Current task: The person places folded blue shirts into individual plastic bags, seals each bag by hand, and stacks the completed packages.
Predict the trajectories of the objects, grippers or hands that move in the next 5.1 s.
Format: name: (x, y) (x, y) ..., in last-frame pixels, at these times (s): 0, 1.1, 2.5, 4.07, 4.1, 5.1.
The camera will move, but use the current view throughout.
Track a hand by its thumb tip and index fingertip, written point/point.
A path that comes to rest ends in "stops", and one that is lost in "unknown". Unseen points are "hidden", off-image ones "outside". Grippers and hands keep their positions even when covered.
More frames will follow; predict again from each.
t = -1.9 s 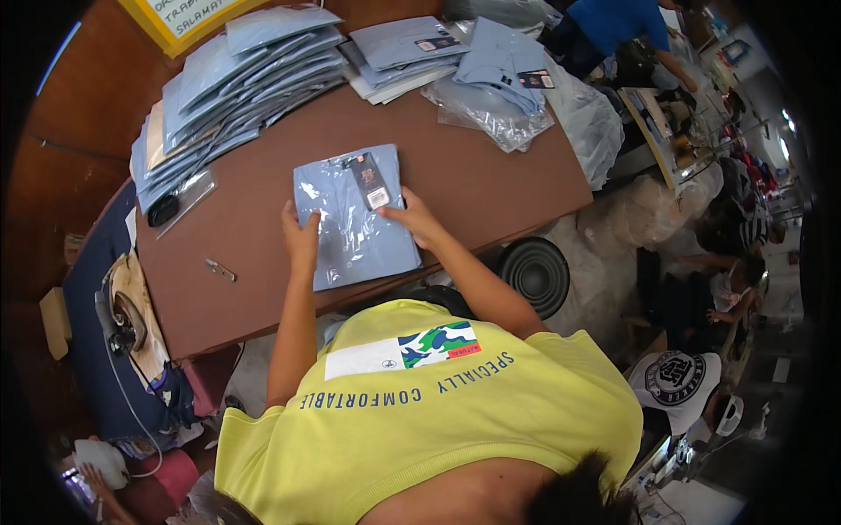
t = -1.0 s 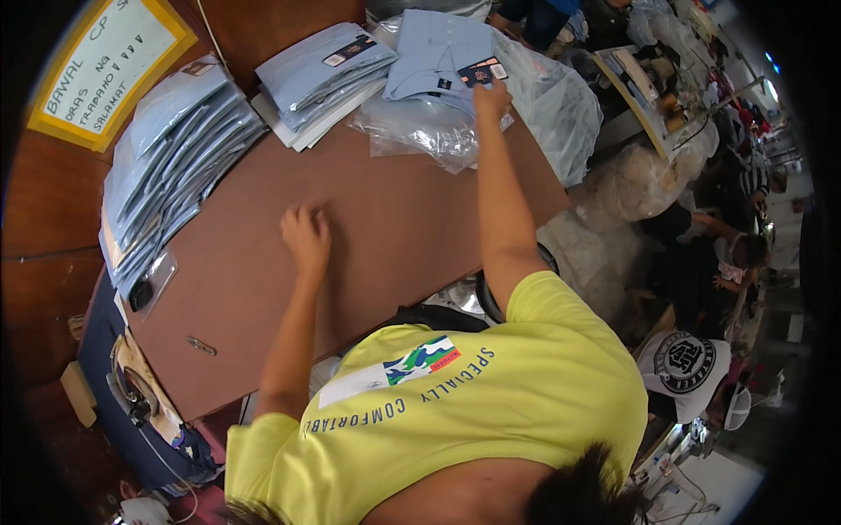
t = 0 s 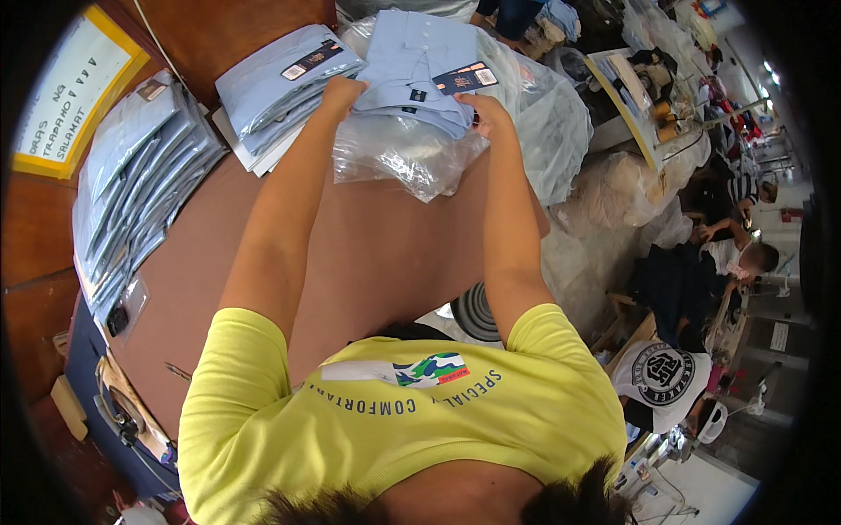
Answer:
folded blue shirt with tag: (418, 68) (369, 133) (253, 324) stops
clear plastic bag: (381, 155) hidden hidden (222, 350) (222, 350) (221, 334)
left hand: (369, 82)/(358, 92) (293, 181)/(291, 175) (229, 322)/(263, 292) (241, 385)/(238, 380) (244, 386)/(239, 381) (262, 343)/(239, 325)
right hand: (454, 98)/(458, 96) (417, 173)/(418, 151) (290, 302)/(286, 293) (249, 310)/(247, 288) (251, 306)/(248, 284) (274, 334)/(263, 325)

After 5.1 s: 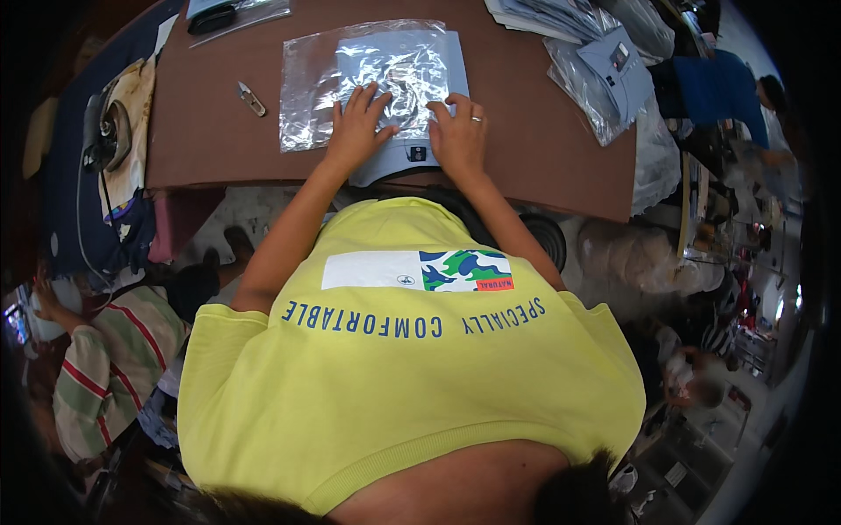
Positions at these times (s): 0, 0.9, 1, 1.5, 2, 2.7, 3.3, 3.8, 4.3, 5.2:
clear plastic bag: (365, 85) (362, 84) (362, 84) (364, 79) (361, 93) (364, 121) (362, 131) (387, 155) (347, 143) (371, 116)
left hand: (395, 125)/(388, 94) (384, 129)/(385, 95) (387, 133)/(387, 97) (373, 124)/(370, 109) (389, 105)/(385, 97) (399, 112)/(396, 95) (394, 116)/(396, 110) (396, 89)/(399, 96) (390, 64)/(392, 74) (394, 64)/(395, 66)
right hand: (430, 122)/(436, 105) (403, 125)/(404, 119) (406, 118)/(407, 114) (403, 120)/(405, 114) (418, 102)/(412, 94) (419, 105)/(417, 94) (416, 121)/(422, 112) (429, 100)/(424, 86) (433, 89)/(428, 83) (435, 51)/(431, 50)

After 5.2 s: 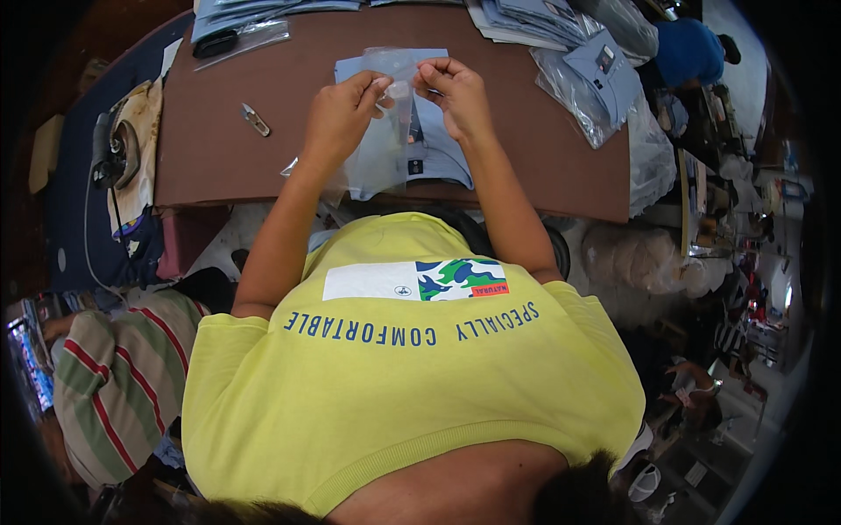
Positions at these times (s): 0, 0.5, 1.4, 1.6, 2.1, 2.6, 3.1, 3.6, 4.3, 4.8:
clear plastic bag: (368, 131) (387, 109) (373, 122) (373, 123) (386, 95) (381, 81) (406, 79) (422, 2) (393, 31) (397, 20)
left hand: (387, 81)/(388, 83) (347, 74)/(361, 78) (308, 107)/(325, 105) (303, 108)/(324, 107) (405, 149)/(376, 92) (403, 136)/(433, 103) (416, 151)/(412, 101) outside (331, 69)/(331, 68) (344, 59)/(343, 58)
right hand: (424, 67)/(420, 66) (470, 46)/(462, 43) (457, 61)/(442, 69) (467, 51)/(451, 58) (454, 36)/(457, 24) (468, 51)/(475, 22) (512, 32)/(512, 0) (517, 42)/(503, 25) (448, 9)/(443, 5) (445, 31)/(440, 25)

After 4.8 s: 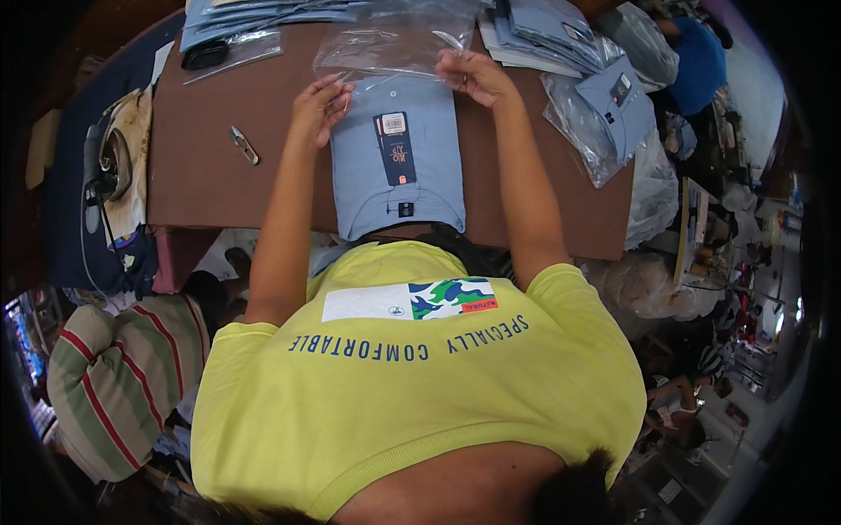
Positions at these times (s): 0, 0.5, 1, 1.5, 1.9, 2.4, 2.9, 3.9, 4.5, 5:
clear plastic bag: (397, 39) (397, 36) (394, 48) (387, 45) (389, 46) (401, 66) (397, 64) (393, 84) (392, 74) (389, 74)
left hand: (337, 83)/(336, 79) (340, 75)/(340, 78) (338, 81)/(334, 91) (345, 82)/(327, 77) (344, 80)/(324, 74) (343, 98)/(336, 93) (336, 90)/(327, 93) (331, 114)/(327, 108) (335, 80)/(331, 89) (321, 86)/(321, 85)
right hand: (449, 56)/(444, 45) (430, 75)/(433, 30) (451, 79)/(463, 78) (452, 84)/(450, 66) (448, 86)/(443, 77) (444, 121)/(449, 97) (443, 119)/(446, 91) (448, 125)/(449, 99) (441, 113)/(443, 86) (438, 112)/(439, 86)

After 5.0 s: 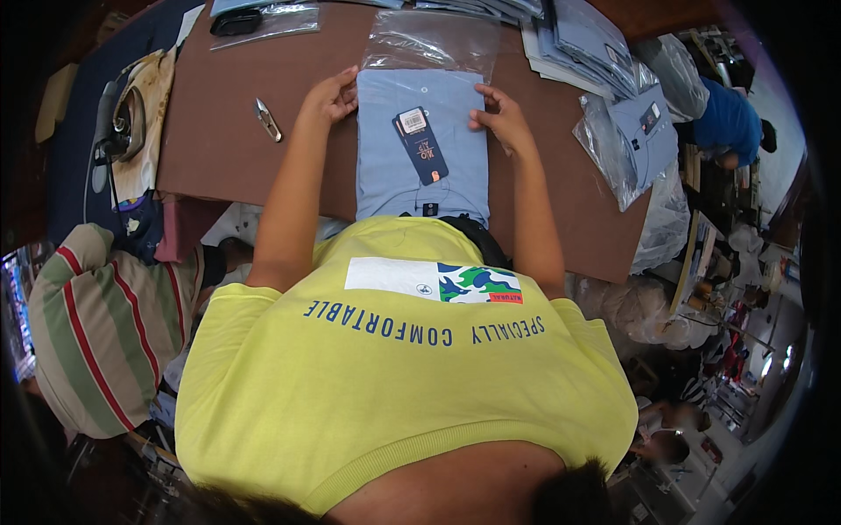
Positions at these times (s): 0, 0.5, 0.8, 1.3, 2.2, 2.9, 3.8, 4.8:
folded blue shirt with tag: (422, 144) (422, 144) (422, 146) (421, 150) (421, 148) (420, 148) (427, 113) (424, 103)
clear plastic bag: (427, 68) (420, 80) (420, 96) (424, 135) (422, 150) (421, 146) (426, 119) (421, 120)
left hand: (355, 70)/(355, 69) (353, 108)/(349, 104) (355, 124)/(350, 120) (353, 190)/(349, 182) (371, 219)/(382, 202) (363, 211)/(373, 200) (369, 165)/(377, 158) (354, 147)/(344, 122)
right hand: (471, 114)/(476, 88) (481, 123)/(480, 101) (482, 144)/(481, 121) (481, 207)/(482, 181) (465, 218)/(461, 203) (460, 216)/(456, 208) (455, 180)/(452, 175) (489, 159)/(490, 158)

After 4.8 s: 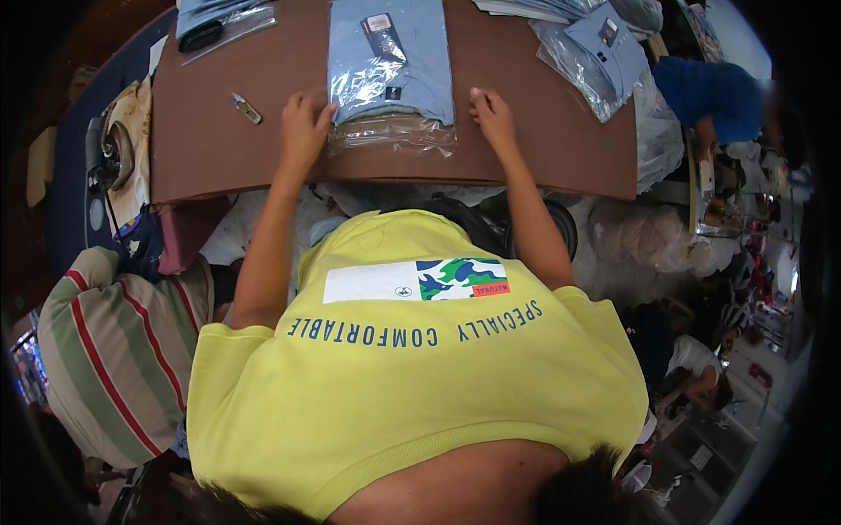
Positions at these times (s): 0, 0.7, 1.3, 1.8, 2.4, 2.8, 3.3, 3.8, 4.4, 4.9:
folded blue shirt with tag: (389, 55) (400, 45) (393, 54) (381, 66) (384, 72) (385, 75) (386, 76) (388, 81) (380, 89) (380, 81)
clear plastic bag: (390, 71) (400, 53) (392, 66) (378, 82) (381, 92) (380, 94) (382, 96) (388, 99) (380, 104) (378, 84)
left hand: (332, 108)/(319, 88) (358, 107)/(374, 108) (348, 141)/(350, 141) (314, 125)/(288, 109) unknown
right hand: (465, 95)/(467, 98) (354, 84)/(359, 61) (370, 90)/(359, 73) (394, 152)/(393, 126) (400, 184)/(396, 180) (360, 179)/(357, 174) (436, 161)/(431, 143) (448, 194)/(445, 176) (441, 179)/(430, 160) (442, 102)/(441, 102)

